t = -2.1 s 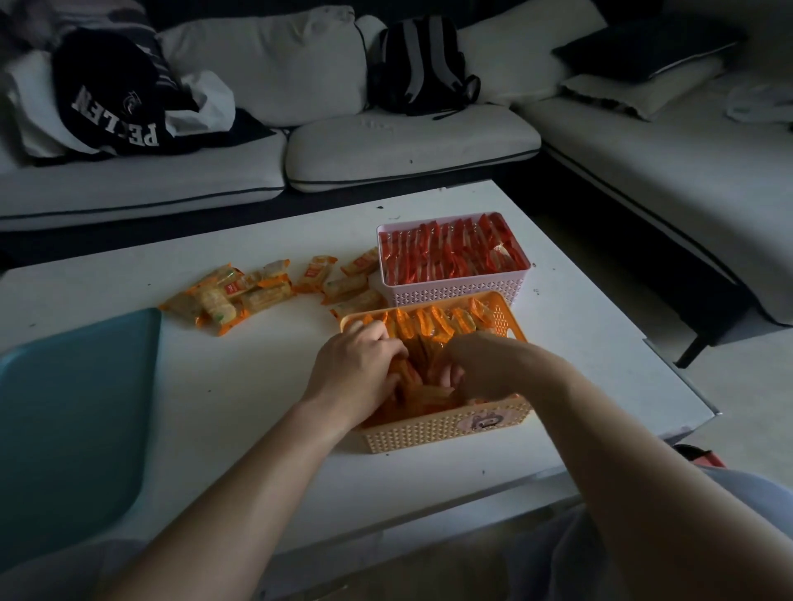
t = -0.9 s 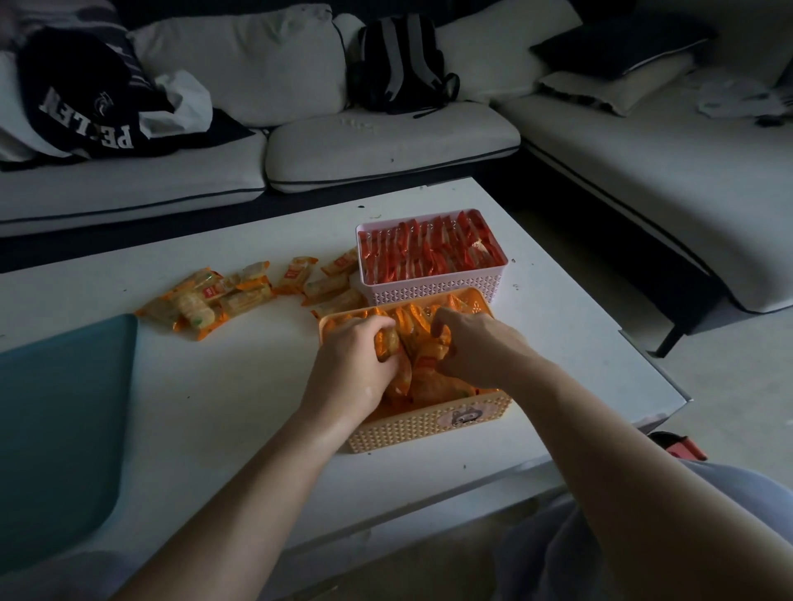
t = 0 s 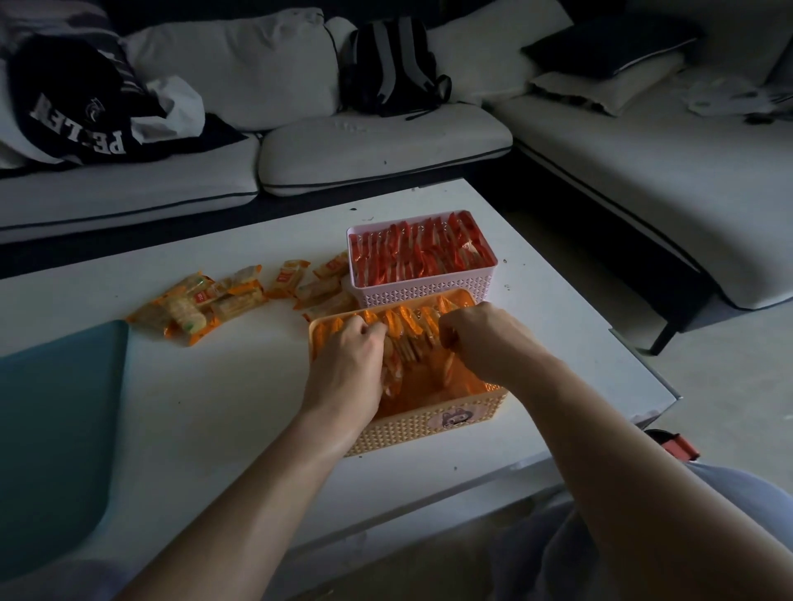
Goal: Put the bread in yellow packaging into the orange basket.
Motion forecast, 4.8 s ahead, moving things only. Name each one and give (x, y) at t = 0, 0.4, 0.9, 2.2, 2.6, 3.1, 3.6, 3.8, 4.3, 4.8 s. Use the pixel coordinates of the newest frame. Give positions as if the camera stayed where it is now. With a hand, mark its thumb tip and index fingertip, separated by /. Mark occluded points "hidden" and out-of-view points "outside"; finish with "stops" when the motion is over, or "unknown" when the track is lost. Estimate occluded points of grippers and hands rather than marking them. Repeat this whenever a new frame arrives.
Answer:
bunch of yellow-wrapped breads: (196, 316) (196, 316) (196, 316) (196, 316) (196, 316) (196, 316) (196, 316) (196, 316) (208, 329) (219, 358)
bunch of yellow-wrapped breads: (318, 290) (318, 290) (318, 290) (318, 290) (318, 290) (318, 290) (318, 290) (319, 288) (288, 314) (272, 318)
yellow-wrapped bread: (434, 353) (421, 361) (428, 368) (425, 364) (431, 353) (403, 373) hidden hidden hidden hidden
left hand: (376, 356)/(385, 328) (400, 371)/(396, 328) (393, 370)/(406, 343) (420, 377)/(418, 339) (423, 373)/(412, 341) (322, 353)/(314, 338) (210, 350)/(190, 321) (208, 340)/(176, 293) (202, 319)/(184, 306) (215, 365)/(204, 344)
right hand: (444, 333)/(439, 333) (431, 342)/(417, 344) (443, 364)/(440, 356) (435, 326)/(431, 342) (456, 332)/(444, 344) (363, 311)/(355, 325) (252, 308)/(285, 274) (268, 312)/(298, 279) (274, 278)/(285, 258) (239, 323)/(259, 289)

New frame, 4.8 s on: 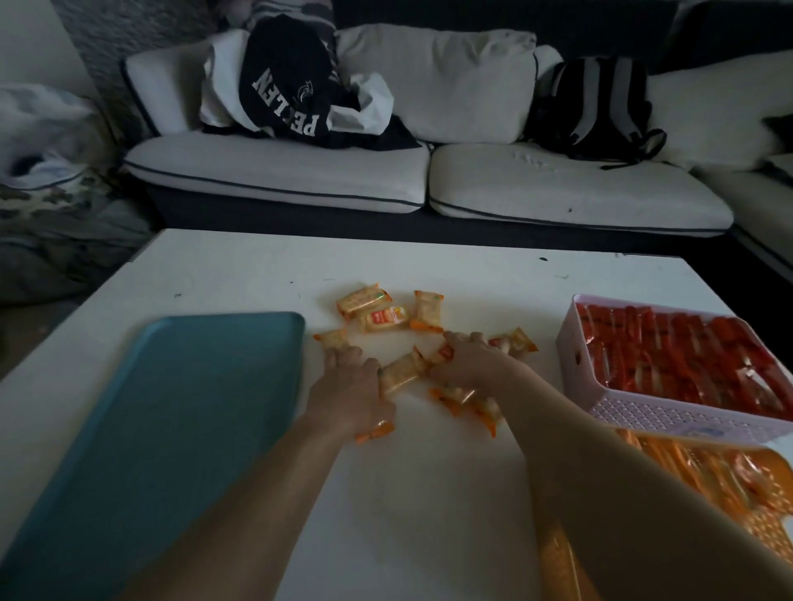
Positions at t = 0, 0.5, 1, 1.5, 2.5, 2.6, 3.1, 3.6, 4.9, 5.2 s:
bunch of yellow-wrapped breads: (375, 387) (342, 472) (345, 401) (364, 419) (354, 422) (340, 425) (374, 402) (388, 402) (368, 429) (383, 414)
bunch of yellow-wrapped breads: (477, 382) (490, 427) (490, 427) (490, 427) (423, 427) (425, 426) (439, 429) (468, 417) (419, 450) (460, 462)
left hand: (390, 408)/(377, 374) (343, 529)/(333, 434) (348, 384)/(318, 365) (405, 395)/(375, 396) (380, 421)/(352, 384) (368, 428)/(341, 388) (394, 397)/(357, 357) (410, 404)/(361, 346) (389, 422)/(382, 423) (418, 402)/(411, 403)
right hand: (432, 370)/(451, 332) (380, 469)/(374, 432) (382, 424)/(395, 429) (389, 407)/(362, 422) (410, 464)/(421, 391) (410, 476)/(437, 401) (416, 439)/(452, 405) (451, 414)/(481, 400) (387, 411)/(411, 412) (398, 407)/(442, 395)

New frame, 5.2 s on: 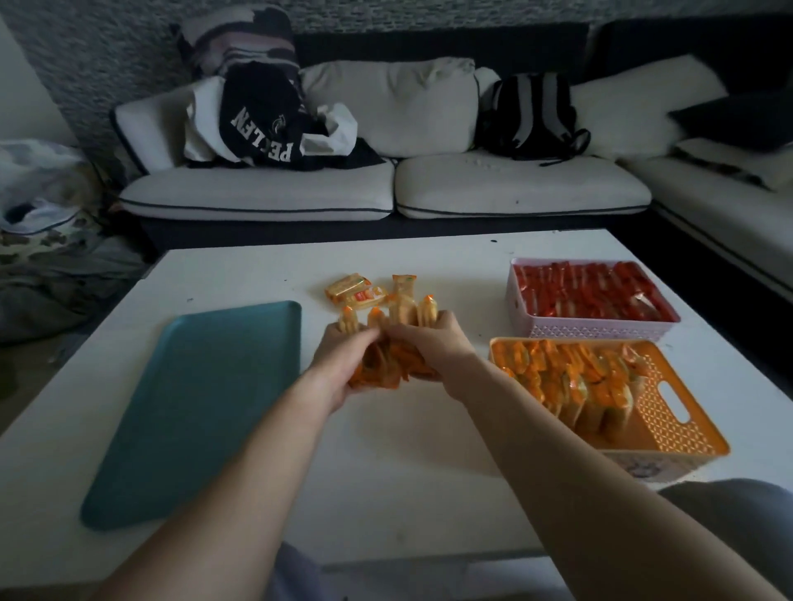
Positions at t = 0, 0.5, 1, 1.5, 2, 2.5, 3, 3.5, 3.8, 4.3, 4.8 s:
bunch of yellow-wrapped breads: (369, 353) (612, 358) (593, 390) hidden hidden hidden hidden hidden hidden hidden hidden
bunch of yellow-wrapped breads: (415, 341) (684, 341) (659, 385) hidden hidden hidden hidden hidden hidden hidden hidden
yellow-wrapped bread: hidden hidden hidden (611, 366) (677, 329) (707, 341) (690, 365) (669, 383) (670, 385) (661, 390) (659, 397)
yellow-wrapped bread: hidden hidden hidden (562, 409) (569, 425) (569, 425) (569, 425) (569, 425) (569, 425) hidden hidden
left hand: (391, 327)/(387, 334) (645, 358)/(587, 315) (618, 424)/(553, 327) (543, 350)/(538, 342) (607, 332)/(616, 331) (671, 389)/(654, 372) (654, 373)/(626, 359) (653, 386)/(645, 366) (637, 405)/(633, 358) (631, 403)/(633, 350) (657, 418)/(634, 375)
right hand: (375, 322)/(409, 325) (641, 349)/(667, 323) (629, 363)/(669, 324) (616, 337)/(622, 340) (674, 320)/(672, 289) (709, 330)/(706, 306) (685, 370)/(677, 334) (672, 380)/(658, 352) (680, 378)/(674, 361) (668, 393)/(655, 343) (667, 380)/(659, 369)

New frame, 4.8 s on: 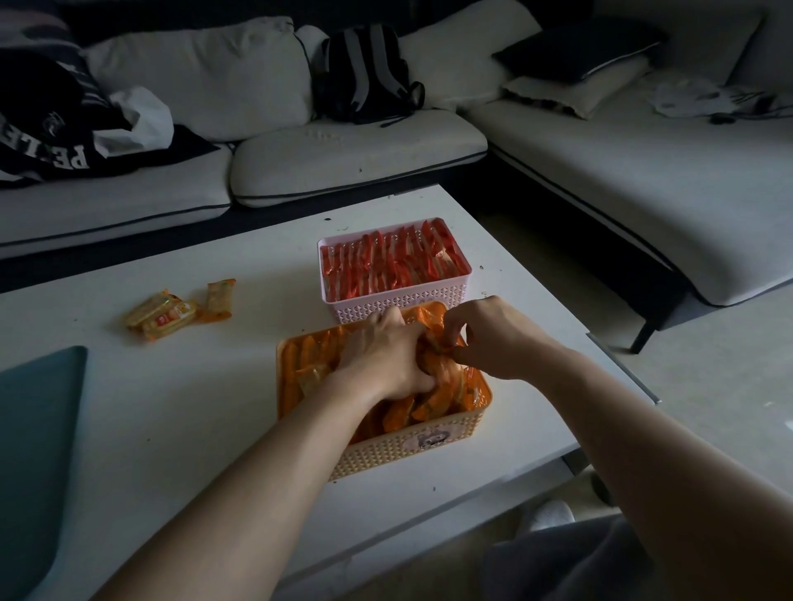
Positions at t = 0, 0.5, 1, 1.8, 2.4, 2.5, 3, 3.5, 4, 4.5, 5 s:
yellow-wrapped bread: hidden hidden (327, 416) (304, 426) (295, 428) (294, 427) (294, 432) hidden hidden hidden hidden
yellow-wrapped bread: hidden hidden hidden (353, 413) (334, 414) (331, 413) (331, 423) (324, 417) (332, 411) (333, 400) hidden
yellow-wrapped bread: hidden hidden hidden (334, 430) (334, 430) (334, 430) (334, 430) (334, 430) (334, 430) (334, 430) (353, 413)
left hand: (441, 381)/(425, 341) (427, 370)/(418, 321) (310, 372)/(303, 348) (311, 436)/(307, 428) (299, 412)/(301, 418) (296, 411)/(299, 416) (257, 404)/(284, 384) (310, 412)/(309, 356) (348, 433)/(322, 380) (329, 416)/(327, 422) (317, 408)/(327, 416)
right hand: (445, 342)/(441, 331) (439, 352)/(435, 332) (310, 373)/(314, 348) (338, 380)/(329, 367) (343, 367)/(349, 365) (344, 373)/(347, 369) (348, 398)/(345, 396) (342, 393)/(334, 389) (340, 388)/(321, 380) (363, 369)/(353, 365) (363, 368)/(373, 361)

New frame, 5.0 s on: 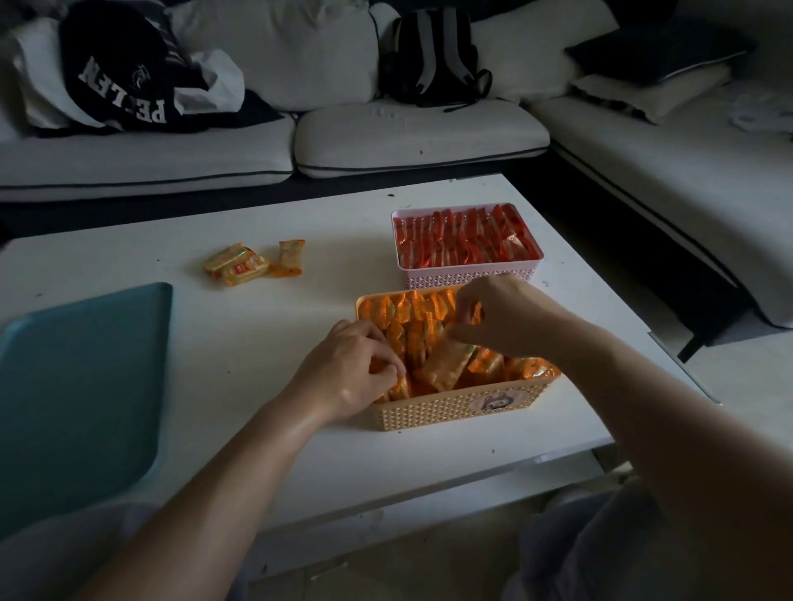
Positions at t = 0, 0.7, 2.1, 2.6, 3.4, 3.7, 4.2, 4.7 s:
yellow-wrapped bread: (529, 368) hidden (540, 361) (535, 357) (490, 352) (462, 356) (488, 350) (485, 335)
left hand: (400, 359)/(407, 368) (421, 374)/(427, 372) (423, 359)/(445, 365) (420, 351)/(438, 367) (421, 351)/(438, 366) (436, 342)/(456, 324) (465, 349)/(476, 322) (447, 315)/(459, 307)
right hand: (447, 329)/(456, 324) (489, 364)/(461, 344) (534, 380)/(510, 346) (523, 365)/(505, 352) (495, 317)/(490, 322) (458, 346)/(456, 347) (509, 325)/(513, 336) (488, 332)/(495, 323)

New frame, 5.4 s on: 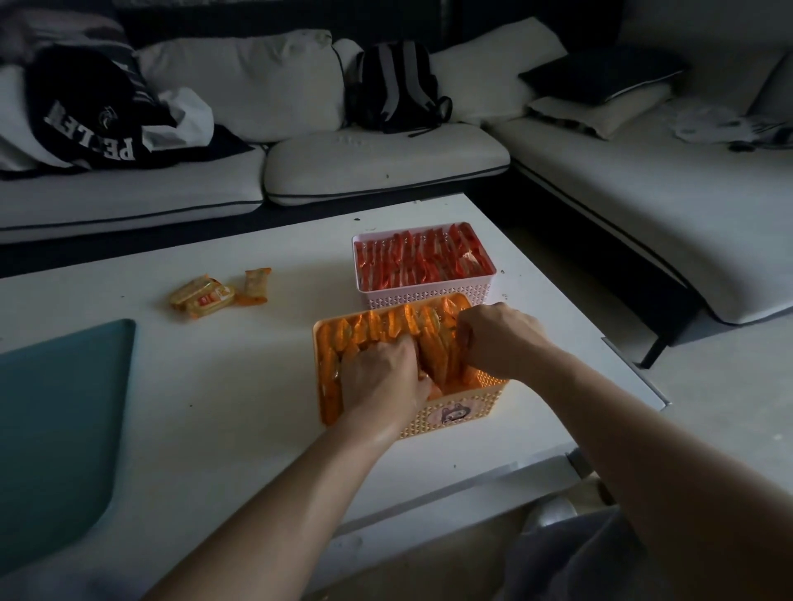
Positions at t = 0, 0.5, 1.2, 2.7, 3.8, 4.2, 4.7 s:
yellow-wrapped bread: (255, 285) (255, 285) (249, 278) (432, 340) (456, 357) hidden hidden
yellow-wrapped bread: (208, 301) (208, 301) (216, 294) (398, 344) hidden hidden hidden
yellow-wrapped bread: (191, 291) (191, 291) (191, 282) (374, 313) (418, 317) (414, 296) (434, 306)
left hand: (434, 364)/(417, 356) (394, 351)/(391, 371) (217, 312)/(197, 270) (419, 344)/(373, 310) (402, 333)/(441, 328) (415, 307)/(422, 280) (443, 311)/(423, 288)
right hand: (454, 339)/(458, 327) (395, 321)/(391, 319) (236, 298)/(238, 278) (438, 299)/(438, 281) (456, 365)/(451, 344) (438, 372)/(447, 384) (478, 303)/(461, 310)

